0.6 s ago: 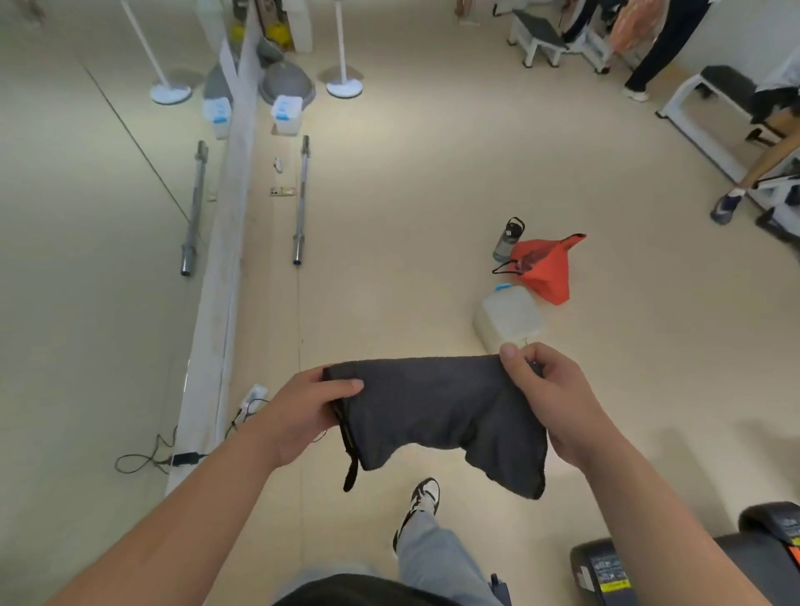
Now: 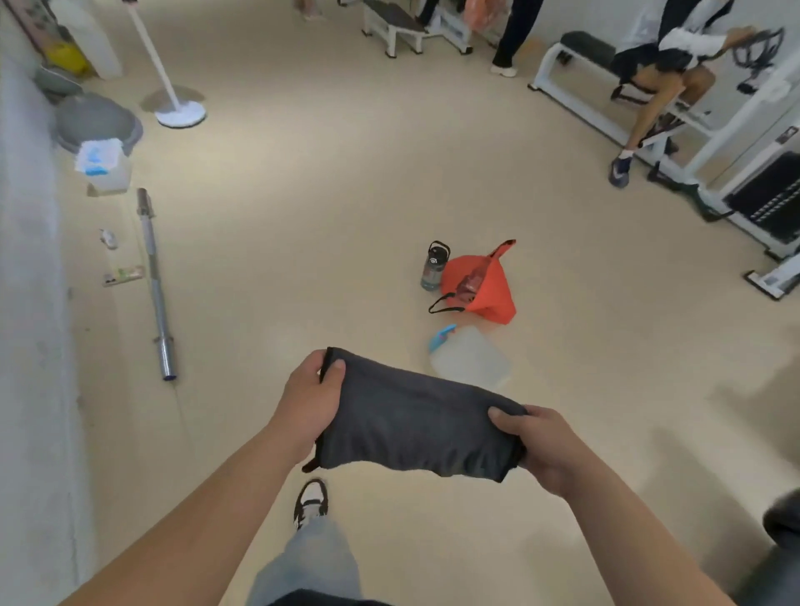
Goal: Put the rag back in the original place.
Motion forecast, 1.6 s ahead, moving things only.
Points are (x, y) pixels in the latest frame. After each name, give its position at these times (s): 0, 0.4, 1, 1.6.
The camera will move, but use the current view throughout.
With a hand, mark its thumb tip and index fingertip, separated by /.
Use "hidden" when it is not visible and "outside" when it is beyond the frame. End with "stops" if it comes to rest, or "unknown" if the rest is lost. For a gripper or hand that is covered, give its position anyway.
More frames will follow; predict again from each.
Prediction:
dark gray rag: (415, 420) (480, 325) (522, 308) (477, 351)
left hand: (336, 358)/(347, 358) (465, 277)/(470, 279) (516, 286)/(525, 287) (476, 336)/(479, 341)
right hand: (489, 419)/(486, 417) (516, 307)/(513, 321) (540, 302)/(536, 307) (501, 348)/(490, 345)

